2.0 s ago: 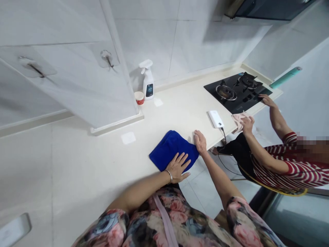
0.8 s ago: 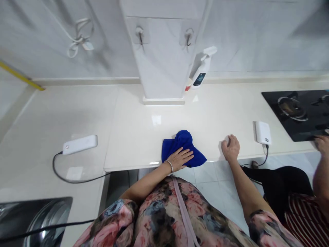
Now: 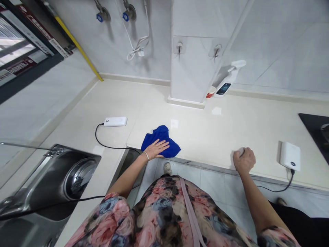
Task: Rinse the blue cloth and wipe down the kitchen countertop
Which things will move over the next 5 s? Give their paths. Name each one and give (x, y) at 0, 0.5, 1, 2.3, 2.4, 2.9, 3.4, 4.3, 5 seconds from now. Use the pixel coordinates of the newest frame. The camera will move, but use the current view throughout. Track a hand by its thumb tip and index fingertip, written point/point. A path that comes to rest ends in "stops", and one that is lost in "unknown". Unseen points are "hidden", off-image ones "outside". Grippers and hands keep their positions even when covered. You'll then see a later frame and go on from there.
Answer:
blue cloth: (160, 143) (147, 140) (152, 140) (206, 148) (209, 148) (211, 149) (194, 148) (146, 142) (147, 144)
left hand: (163, 156)/(169, 146) (151, 150)/(156, 142) (159, 152)/(164, 142) (219, 167)/(231, 158) (222, 167)/(234, 159) (223, 168)/(235, 160) (195, 163)/(205, 154) (152, 153)/(155, 142) (153, 155)/(156, 142)
right hand: (239, 152)/(244, 148) (239, 152)/(243, 147) (238, 151)/(243, 146) (240, 149)/(241, 145) (240, 149)/(240, 145) (237, 150)/(242, 145) (236, 151)/(241, 147) (233, 154)/(241, 149) (231, 155)/(240, 147)

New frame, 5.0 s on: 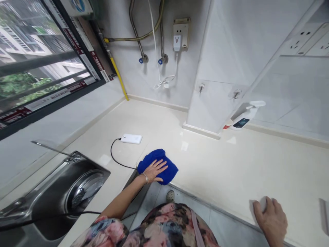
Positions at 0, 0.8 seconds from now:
blue cloth: (157, 167) (166, 145)
left hand: (162, 181)/(167, 166) (177, 141)/(175, 135)
right hand: (255, 202)/(266, 194) (256, 196)/(266, 191)

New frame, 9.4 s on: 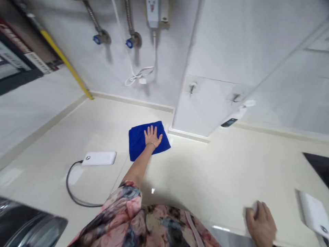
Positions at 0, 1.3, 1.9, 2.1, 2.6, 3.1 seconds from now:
blue cloth: (148, 140) (183, 160) (195, 149) (195, 151) (186, 171) (159, 155)
left hand: (161, 134)/(155, 127) (203, 168)/(201, 154) (214, 157)/(213, 145) (213, 160)/(212, 148) (199, 185)/(203, 172) (171, 157)/(168, 146)
right hand: (247, 213)/(246, 201) (253, 204)/(260, 196) stops

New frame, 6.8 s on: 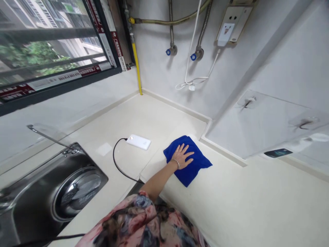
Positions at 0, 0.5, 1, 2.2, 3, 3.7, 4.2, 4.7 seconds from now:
blue cloth: (187, 160) (187, 147) (186, 139) (204, 172) (221, 176) (239, 174) (221, 181) (193, 170)
left hand: (193, 160)/(194, 153) (192, 146)/(190, 137) (194, 139)/(192, 131) (216, 185)/(216, 170) (233, 189)/(236, 176) (252, 185)/(255, 174) (231, 190)/(234, 178) (200, 172)/(202, 161)

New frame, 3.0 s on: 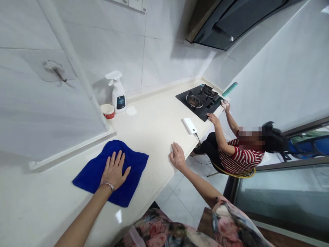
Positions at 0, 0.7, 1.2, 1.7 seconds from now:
blue cloth: (113, 172) (123, 149) (117, 174) (82, 216)
left hand: (129, 167)/(123, 154) (134, 146)/(130, 135) (128, 169)/(123, 157) (91, 203)/(81, 191)

